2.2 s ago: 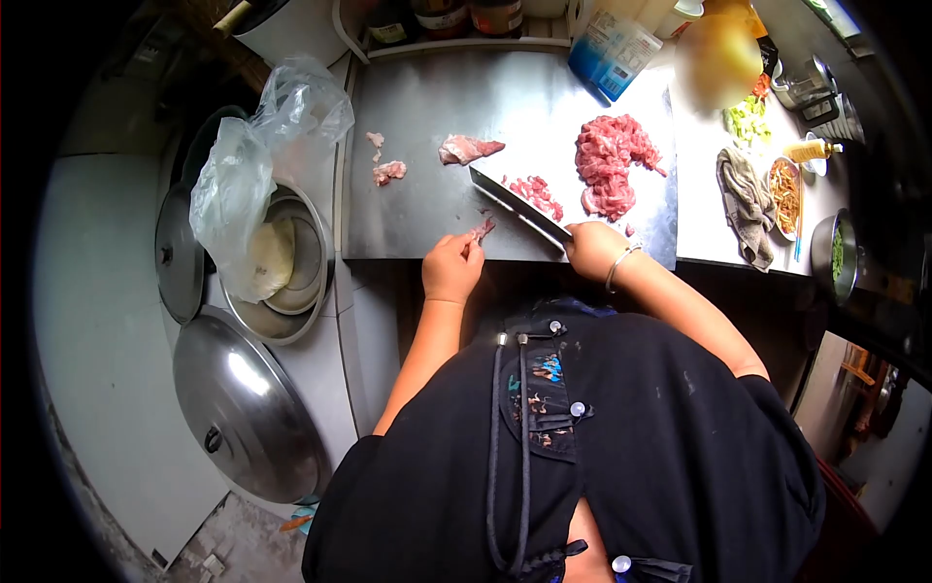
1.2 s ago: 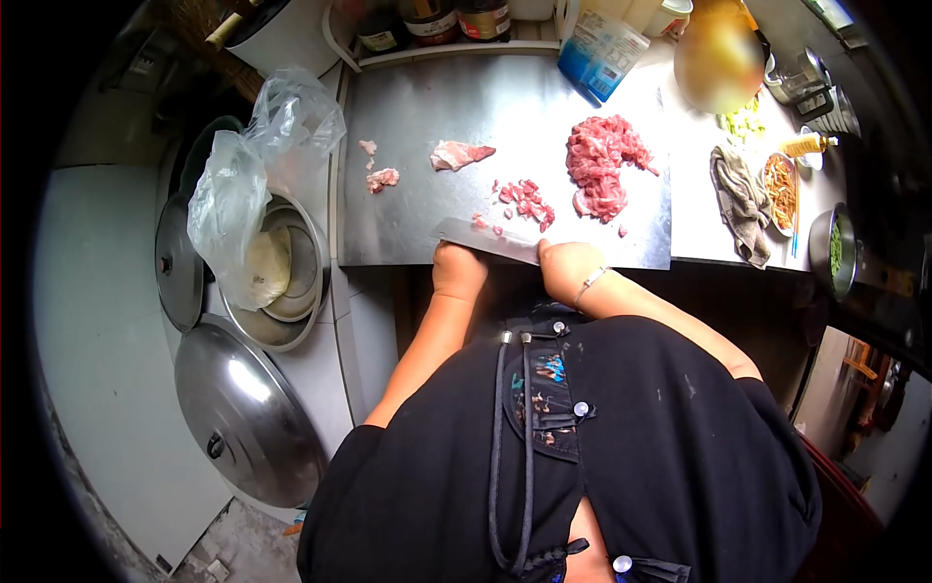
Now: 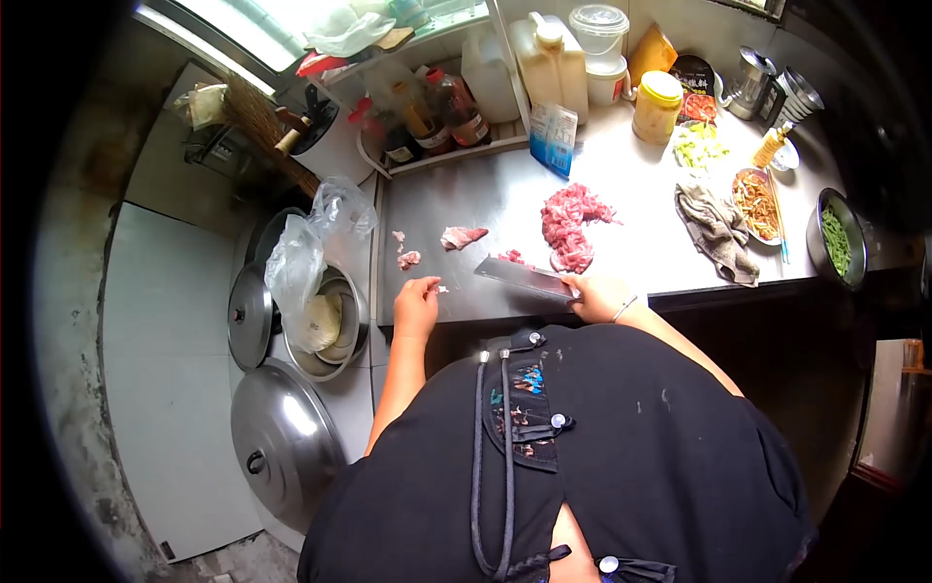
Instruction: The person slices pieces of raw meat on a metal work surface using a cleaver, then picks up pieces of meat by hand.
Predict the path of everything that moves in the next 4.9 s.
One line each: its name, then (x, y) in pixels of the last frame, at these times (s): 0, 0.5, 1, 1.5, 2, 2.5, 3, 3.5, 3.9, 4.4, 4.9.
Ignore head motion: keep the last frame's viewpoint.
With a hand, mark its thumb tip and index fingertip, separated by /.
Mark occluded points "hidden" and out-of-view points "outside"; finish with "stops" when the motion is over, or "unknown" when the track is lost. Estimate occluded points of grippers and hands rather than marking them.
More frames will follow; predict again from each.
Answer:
steel cleaver: (529, 280) (527, 278) (542, 285) (535, 282) (530, 285) (545, 293) (545, 274) (553, 273) (559, 282) (552, 275) (555, 283)
left hand: (433, 288)/(435, 279) (422, 290)/(425, 281) (442, 318)/(442, 312) (454, 351)/(455, 348) (453, 324)/(451, 317) (523, 278)/(525, 271) (472, 255)/(476, 246) (457, 233)/(459, 224) (497, 265)/(499, 258) (479, 245)/(482, 235) (465, 247)/(459, 242)
right hand: (575, 302)/(567, 283) (583, 299)/(571, 275) (580, 314)/(576, 286) (574, 314)/(572, 288) (577, 312)/(564, 275) (582, 315)/(559, 269) (584, 313)/(582, 282) (582, 314)/(586, 287) (578, 321)/(585, 313) (567, 317)/(574, 307) (571, 325)/(577, 314)

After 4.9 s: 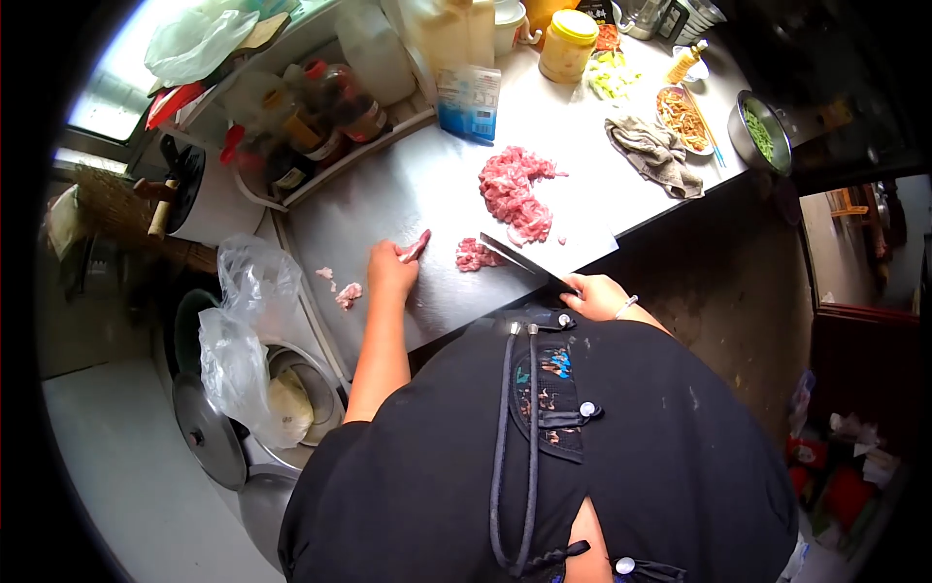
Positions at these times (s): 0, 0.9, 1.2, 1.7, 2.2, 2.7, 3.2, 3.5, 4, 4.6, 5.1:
steel cleaver: (527, 261) (528, 265) (528, 264) (529, 266) (502, 277) (489, 273) (482, 280) (479, 284) (478, 283) (475, 276) (447, 274)
tapered chunk of raw meat: (414, 248) (432, 265) (431, 273) (434, 273) (445, 288) (451, 287) (453, 293) (458, 296) (456, 296) hidden hidden
left hand: (409, 257)/(399, 254) (433, 286)/(424, 278) (432, 295)/(424, 289) (441, 288)/(426, 274) (461, 304)/(446, 294) (463, 297)/(450, 286) (466, 297)/(455, 287) (467, 296)/(454, 285) (464, 299)/(451, 287) (468, 293)/(456, 282) (468, 293)/(457, 281)
right hand: (564, 298)/(561, 283) (564, 297)/(560, 284) (567, 295)/(563, 283) (570, 297)/(560, 282) (549, 302)/(545, 290) (532, 295)/(532, 283) (528, 300)/(521, 287) (532, 298)/(525, 289) (536, 296)/(526, 289) (526, 295)/(511, 284) (499, 288)/(491, 282)

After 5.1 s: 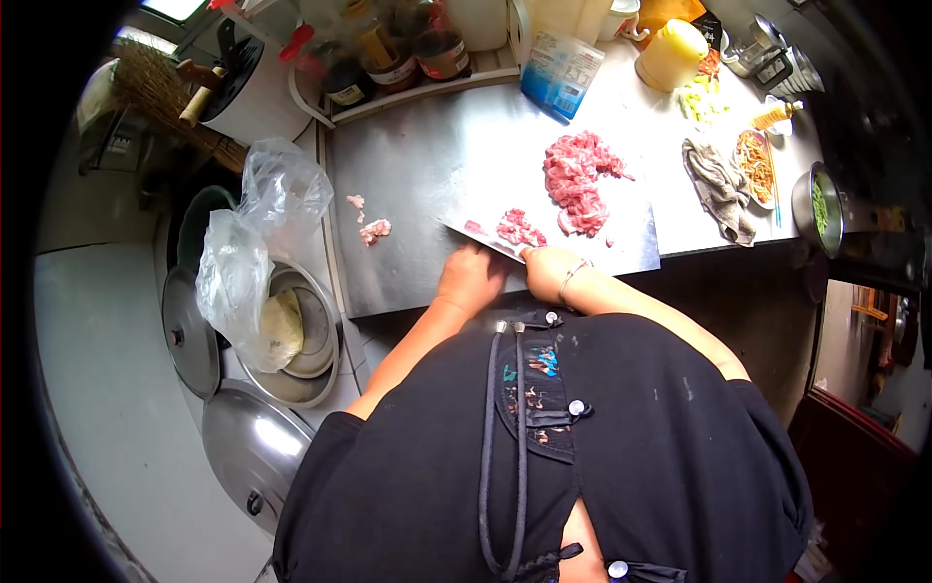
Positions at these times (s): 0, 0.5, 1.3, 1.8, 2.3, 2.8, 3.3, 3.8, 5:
steel cleaver: (486, 239) (493, 239) (499, 245) (531, 254) (524, 263) (490, 251) (512, 262) (526, 276) (546, 264)
tapered chunk of raw meat: hidden (497, 255) (486, 255) (479, 255) (468, 252) (458, 250) (447, 247) hidden (447, 241)
left hand: (503, 265)/(495, 250) (509, 270)/(502, 252) (510, 271)/(500, 254) (486, 264)/(480, 248) (509, 272)/(500, 254) (505, 276)/(496, 257) (452, 253)/(445, 232) (483, 240)/(478, 230) (504, 269)/(490, 262)
right hand: (536, 270)/(529, 262) (545, 274)/(536, 263) (552, 284)/(547, 276) (581, 291)/(574, 280) (577, 298)/(564, 284) (544, 283)/(537, 274) (570, 289)/(559, 278) (587, 290)/(570, 271) (587, 297)/(583, 287)

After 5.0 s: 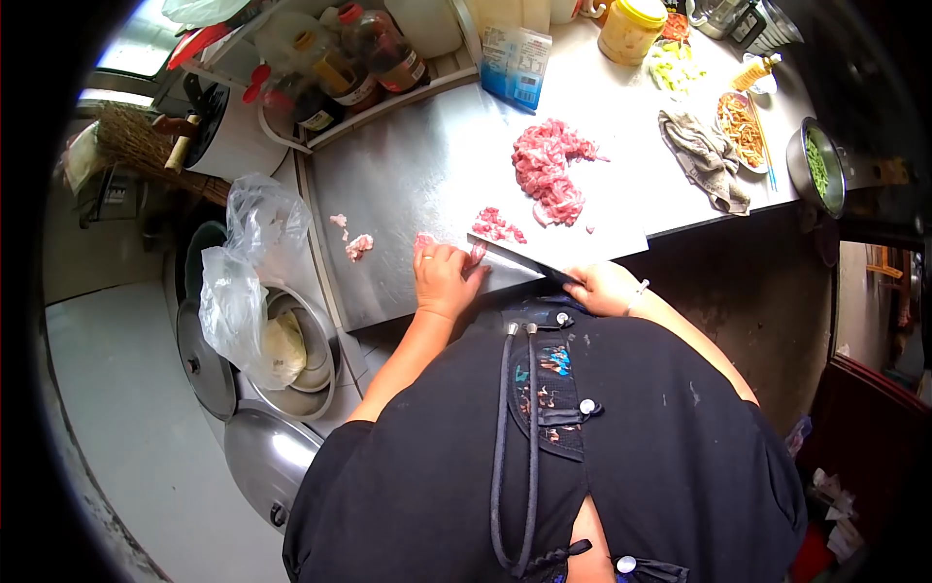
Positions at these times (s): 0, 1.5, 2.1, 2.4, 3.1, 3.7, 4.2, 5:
thin slice of raw meat: (476, 254) (461, 266) (465, 264) (462, 268) (460, 260) (467, 256) (474, 250) (473, 247)
left hand: (481, 269)/(467, 264) (460, 266)/(457, 264) (474, 266)/(460, 263) (472, 273)/(459, 268) (474, 270)/(465, 264) (470, 260)/(466, 255) (476, 255)/(477, 250) (477, 254)/(473, 254)

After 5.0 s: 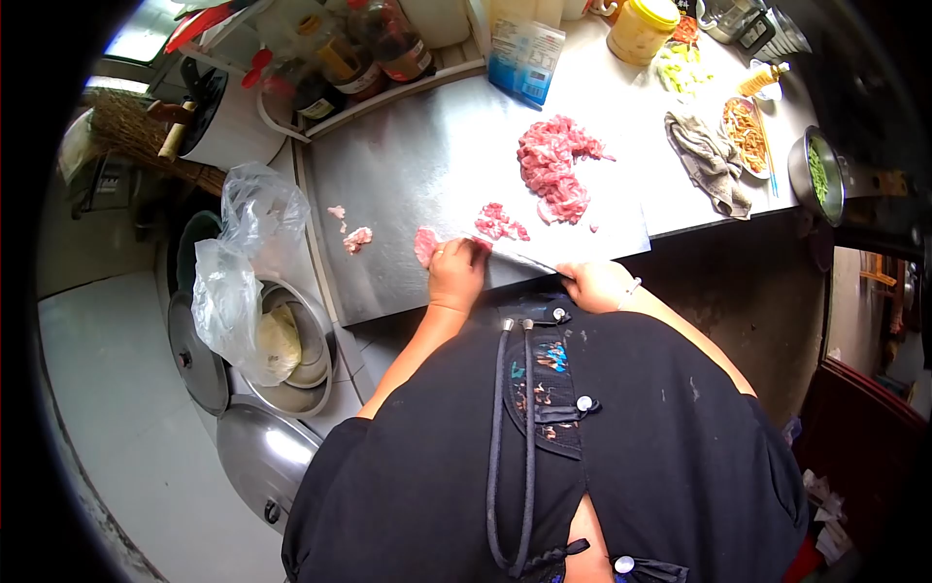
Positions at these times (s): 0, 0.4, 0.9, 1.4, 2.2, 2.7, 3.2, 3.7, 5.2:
steel cleaver: (518, 258) (515, 252) (515, 249) (506, 247) (515, 256) (504, 249) (522, 244) (557, 233) (521, 213)
tapered chunk of raw meat: (425, 246) (425, 246) (425, 246) (425, 246) (425, 246) (425, 246) (425, 246) (425, 246) (481, 245)
small pile of meat bits: (499, 223) (499, 223) (499, 223) (499, 223) (499, 223) (499, 223) (499, 223) (502, 222) (460, 186)
left hand: (480, 250)/(476, 250) (483, 252)/(475, 253) (481, 252)/(477, 248) (475, 252)/(471, 248) (479, 250)/(475, 247) (471, 252)/(468, 249) (465, 244)/(466, 233) (502, 250)/(483, 211) (480, 254)/(483, 231)
right hand: (568, 282)/(560, 271) (570, 278)/(558, 266) (573, 277)/(559, 267) (565, 274)/(552, 264) (567, 283)/(559, 275) (566, 280)/(553, 270) (571, 279)/(569, 273) (592, 279)/(594, 272) (561, 256)/(561, 252)

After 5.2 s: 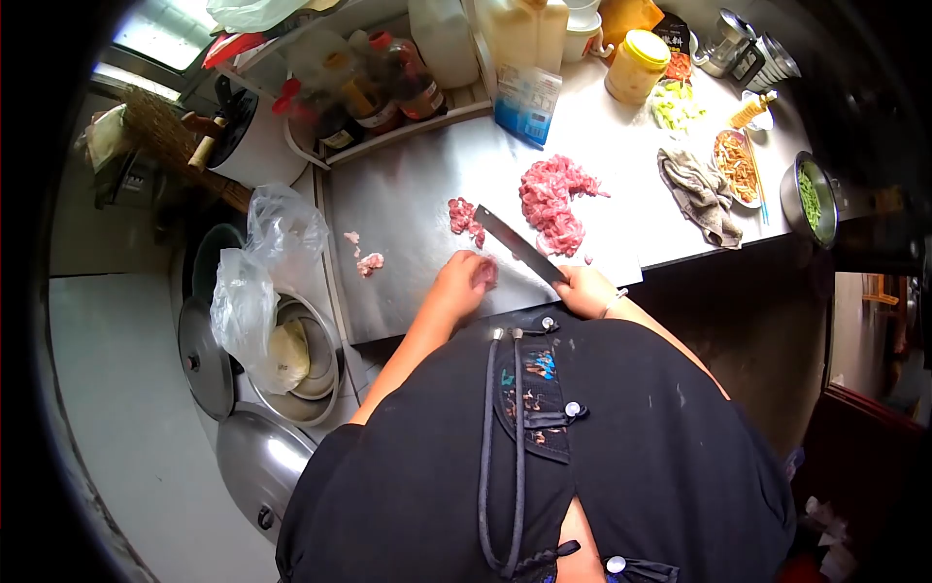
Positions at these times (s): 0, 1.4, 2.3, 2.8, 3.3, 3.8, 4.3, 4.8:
steel cleaver: (520, 245) (542, 270) (539, 277) (544, 284) (532, 275) (532, 270) (537, 276) (492, 260)
tapered chunk of raw meat: (482, 273) (485, 273) (516, 281) (516, 290) hidden hidden hidden hidden
left hand: (482, 282)/(485, 260) (483, 286)/(477, 269) (521, 289)/(526, 279) (520, 286)/(530, 271) (523, 287)/(524, 274) (518, 288)/(518, 276) (521, 288)/(520, 275) (511, 284)/(507, 273)
right hand: (556, 285)/(556, 282) (583, 303)/(577, 294) (588, 309)/(578, 298) (601, 318)/(592, 299) (590, 307)/(580, 295) (588, 299)/(581, 293) (593, 310)/(581, 296) (547, 281)/(545, 277)

